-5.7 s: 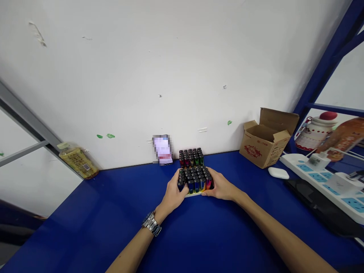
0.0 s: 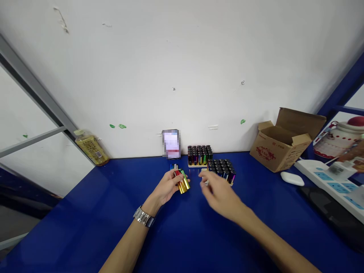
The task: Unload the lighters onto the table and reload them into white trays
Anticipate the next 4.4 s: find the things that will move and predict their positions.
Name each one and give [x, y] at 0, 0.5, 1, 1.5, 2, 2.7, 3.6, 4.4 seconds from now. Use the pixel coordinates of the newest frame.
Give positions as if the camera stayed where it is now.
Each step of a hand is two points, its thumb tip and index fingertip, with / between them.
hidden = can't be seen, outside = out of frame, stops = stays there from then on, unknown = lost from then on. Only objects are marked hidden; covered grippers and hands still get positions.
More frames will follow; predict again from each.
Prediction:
green and yellow lighter: [186, 180] [186, 175] [179, 172] [177, 172] stops
red and yellow lighter: [180, 182] [171, 180] [172, 178] [176, 173] [180, 171] stops
white and yellow lighter: [183, 183] [175, 181] [166, 184] [170, 183] [164, 180] [184, 173] [182, 170] [182, 169]
left hand: [186, 173]/[183, 173] [179, 169]/[175, 173] [177, 168]/[173, 173] [176, 165]/[176, 168] [164, 160]/[163, 168] [169, 163]/[168, 164] [176, 180]/[177, 169] [171, 178]/[176, 169]
right hand: [205, 181]/[200, 175] [188, 178]/[185, 172] [183, 173]/[181, 178] [177, 178]/[177, 170] [180, 175]/[181, 173] [184, 177]/[183, 176] [185, 183]/[179, 171] [184, 178]/[178, 170]

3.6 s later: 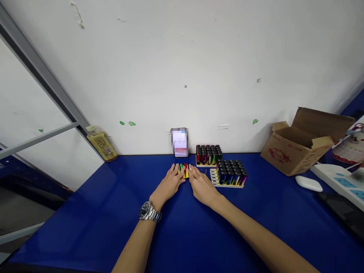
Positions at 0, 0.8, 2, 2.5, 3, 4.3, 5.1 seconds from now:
left hand: [184, 179]/[185, 167] [179, 176]/[184, 167] [229, 182]/[224, 163] [229, 179]/[222, 158] [218, 172]/[214, 161] [193, 189]/[194, 171] [184, 192]/[183, 178]
right hand: [193, 182]/[188, 170] [192, 177]/[186, 168] [234, 179]/[224, 160] [233, 177]/[224, 160] [233, 177]/[224, 159] [193, 178]/[194, 175] [194, 180]/[195, 178]

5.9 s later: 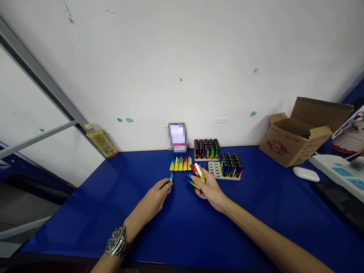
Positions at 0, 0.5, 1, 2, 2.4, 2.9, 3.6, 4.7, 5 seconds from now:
blue and yellow lighter: [192, 183] [183, 185] [172, 186] [176, 185] [170, 181] stops
blue and yellow lighter: [195, 180] [188, 181] [184, 184] [190, 179] [188, 178] [185, 180] [184, 182] [177, 178] [177, 178]
red and yellow lighter: [195, 171] [186, 174] [184, 175] [190, 174] [190, 174] [188, 176] [189, 178] [186, 186] [187, 188]
left hand: [169, 190]/[174, 184] [183, 185]/[184, 189] [182, 184]/[182, 187] [186, 193]/[185, 190] [176, 190]/[178, 181] [182, 183]/[184, 189] [183, 184]/[183, 188] [189, 188]/[190, 176] [192, 197]/[193, 189]
right hand: [190, 175]/[192, 173] [183, 178]/[185, 175] [183, 177]/[187, 175] [189, 173]/[196, 177] [188, 174]/[194, 176] [186, 175]/[192, 177] [194, 173]/[195, 179] [190, 178]/[191, 182] [190, 178]/[192, 185]

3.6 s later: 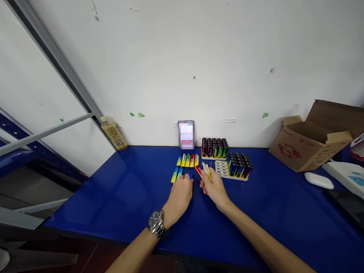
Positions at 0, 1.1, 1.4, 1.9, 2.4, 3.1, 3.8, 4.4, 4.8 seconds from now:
blue and yellow lighter: [191, 177] [185, 173] [185, 173] [185, 171] [186, 175] [185, 173] stops
red and yellow lighter: [199, 172] [196, 179] [196, 182] [194, 179] [192, 178] [191, 177] [191, 171] stops
white and yellow lighter: [207, 171] [202, 174] [202, 174] [202, 175] [202, 178] [196, 177] stops
left hand: [190, 179]/[189, 183] [197, 183]/[197, 172] [198, 192]/[200, 185] [195, 189]/[197, 177] [194, 187]/[195, 176] [188, 174]/[184, 159] [183, 157]/[182, 153] [182, 156]/[183, 153] [189, 165]/[185, 156]
right hand: [202, 170]/[203, 176] [197, 173]/[198, 178] [198, 174]/[199, 181] [203, 178]/[202, 171] [207, 179]/[205, 180] [195, 186]/[193, 173] unknown

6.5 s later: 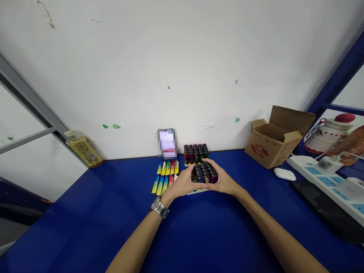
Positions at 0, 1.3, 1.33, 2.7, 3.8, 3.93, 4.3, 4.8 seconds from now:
white tray of lighters: [196, 153] [196, 153] [196, 153] [196, 153] [195, 156] [196, 156] [203, 156] [213, 156]
bunch of colorful lighters: hidden hidden hidden [187, 166] [161, 177] stops
left hand: [209, 186]/[204, 168] [207, 184]/[203, 165] [206, 183]/[202, 165] [197, 165]/[194, 159] [160, 163]/[160, 165] stops
right hand: [204, 184]/[202, 160] [203, 187]/[202, 163] [203, 187]/[202, 163] [204, 186]/[202, 162] [185, 163]/[182, 145] [185, 165]/[181, 151] [195, 163]/[192, 155] [194, 160]/[192, 147]

